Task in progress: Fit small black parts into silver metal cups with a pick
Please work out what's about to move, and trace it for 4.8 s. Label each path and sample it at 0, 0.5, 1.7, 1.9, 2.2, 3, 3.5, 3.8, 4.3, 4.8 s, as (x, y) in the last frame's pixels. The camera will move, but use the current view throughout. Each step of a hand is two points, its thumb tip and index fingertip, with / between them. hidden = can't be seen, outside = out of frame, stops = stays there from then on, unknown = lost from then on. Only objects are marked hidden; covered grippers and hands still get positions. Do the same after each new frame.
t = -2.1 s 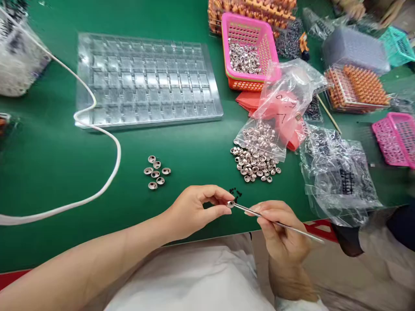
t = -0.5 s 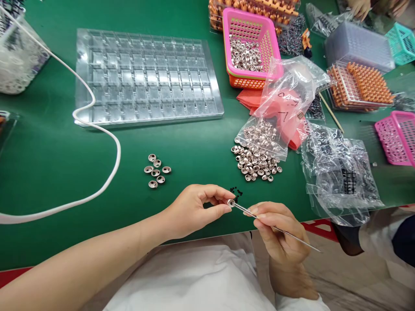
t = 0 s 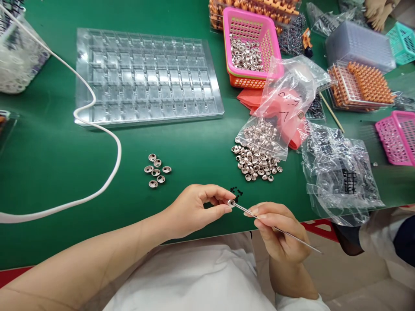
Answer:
metal tweezers: (276, 228) (276, 230) (289, 231) (291, 232) (252, 240) (248, 240) (248, 242) (246, 241) stops
silver metal cup: (231, 203) (231, 203) (232, 203) (232, 205) (234, 213) stops
left hand: (232, 208)/(236, 202) (232, 208)/(234, 201) (232, 209)/(235, 203) (233, 209)/(236, 204) (234, 217)/(237, 212) (234, 225)/(238, 222) (235, 226)/(238, 224) (234, 222)/(238, 223) stops

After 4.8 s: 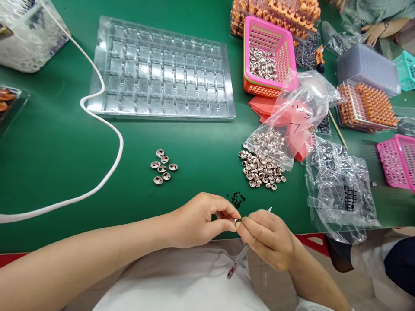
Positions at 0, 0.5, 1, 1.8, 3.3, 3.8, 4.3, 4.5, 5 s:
metal tweezers: (248, 246) (245, 239) (256, 251) (248, 245) (271, 225) (283, 226) (307, 224) (285, 208) (273, 211)
silver metal cup: (237, 222) (236, 217) (238, 219) (237, 221) (175, 176) stops
silver metal cup: hidden hidden hidden hidden hidden hidden (231, 187) (226, 186) (222, 179)
left hand: (237, 226)/(241, 228) (236, 223)/(240, 222) (240, 227)/(242, 220) (236, 225)/(241, 225) (165, 172)/(164, 169) (252, 187)/(248, 189) (231, 189)/(232, 189) (227, 189)/(231, 184) (226, 183)/(227, 178)
right hand: (253, 241)/(235, 232) (245, 231)/(234, 227) (248, 226)/(245, 224) (249, 238)/(236, 228) (268, 214)/(270, 213) (272, 215)/(276, 213) (312, 228)/(285, 209) (291, 210)/(272, 203) (260, 209)/(257, 205)

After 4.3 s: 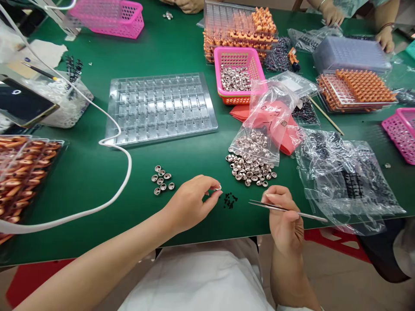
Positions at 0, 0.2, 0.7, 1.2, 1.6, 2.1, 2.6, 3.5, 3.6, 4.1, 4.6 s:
metal tweezers: (287, 211) (269, 200) (260, 205) (260, 202) (256, 200) (251, 203) stops
silver metal cup: (219, 187) (215, 188) (211, 182) (213, 185) (213, 186) (213, 187) (213, 187) (214, 212) hidden hidden hidden
left hand: (218, 190)/(220, 190) (216, 191)/(220, 186) (213, 185)/(216, 181) (216, 187)/(218, 183) (216, 190)/(218, 185) (215, 190)/(218, 186) (215, 190)/(218, 187) (213, 214)/(218, 216) stops
right hand: (292, 214)/(266, 200) (274, 201)/(257, 197) (249, 206)/(245, 201) (249, 202)/(248, 198) (245, 200)/(245, 197) (241, 205)/(240, 202) (242, 203)/(241, 200) (242, 204)/(241, 200) (242, 203)/(241, 200) (241, 203)/(240, 201) (239, 205)/(237, 202)

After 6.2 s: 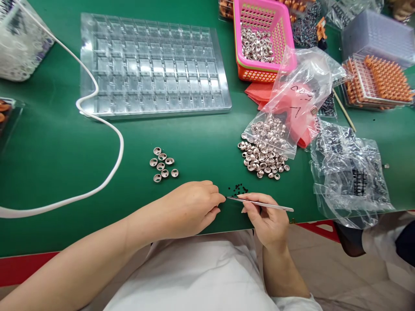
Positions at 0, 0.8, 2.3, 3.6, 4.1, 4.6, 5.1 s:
metal tweezers: (261, 204) (259, 212) (267, 213) (261, 221) stops
silver metal cup: hidden (216, 198) (229, 194) stops
left hand: (217, 208)/(221, 209) (216, 201)/(221, 201) (230, 199)/(234, 193) stops
right hand: (246, 203)/(244, 197) (245, 210)/(243, 205) (250, 209)/(253, 205) (245, 211)/(247, 209) stops

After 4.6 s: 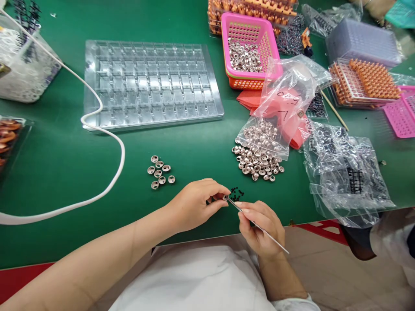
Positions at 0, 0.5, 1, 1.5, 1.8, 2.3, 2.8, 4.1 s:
metal tweezers: (257, 225) (257, 225) (256, 226) (255, 228) (257, 227) (263, 227) (262, 226) (248, 237)
silver metal cup: (226, 198) (225, 197) (226, 198) (225, 198) (226, 198) (227, 199) (227, 200) (231, 212)
small black part: (227, 198) (227, 197) (227, 198) (227, 198) (227, 198) (228, 200) (227, 200) (232, 212)
left hand: (225, 201)/(229, 197) (225, 201)/(230, 198) (225, 200)/(230, 197) (225, 201)/(230, 197) (226, 201)/(231, 197) (227, 204)/(232, 197) (226, 203)/(232, 197) (233, 217)/(238, 212)
right hand: (243, 215)/(243, 213) (242, 215)/(242, 213) (240, 215)/(240, 213) (240, 217)/(240, 215) (242, 217)/(242, 215) (246, 218)/(248, 215) (245, 218)/(248, 215) (239, 219)/(233, 218)

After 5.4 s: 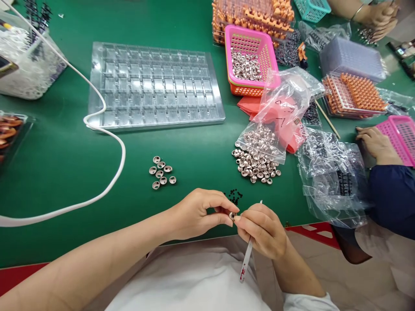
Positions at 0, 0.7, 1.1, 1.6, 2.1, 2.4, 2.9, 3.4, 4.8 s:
metal tweezers: (251, 244) (246, 241) (246, 240) (240, 236) (236, 233) (236, 234) (240, 233) (257, 236) (245, 236)
left hand: (233, 221)/(239, 216) (232, 219)/(239, 217) (230, 217)/(236, 216) (226, 212)/(234, 217) (226, 212)/(230, 216) (226, 212)/(231, 217) (228, 211)/(235, 213) (234, 216)/(233, 208) (231, 216)/(235, 213)
right hand: (240, 225)/(234, 222) (241, 228)/(233, 222) (237, 224)/(231, 224) (232, 222)/(230, 219) (230, 221)/(227, 216) (232, 221)/(227, 217) (235, 219)/(231, 220) (241, 212)/(241, 211) (239, 222)/(230, 217)

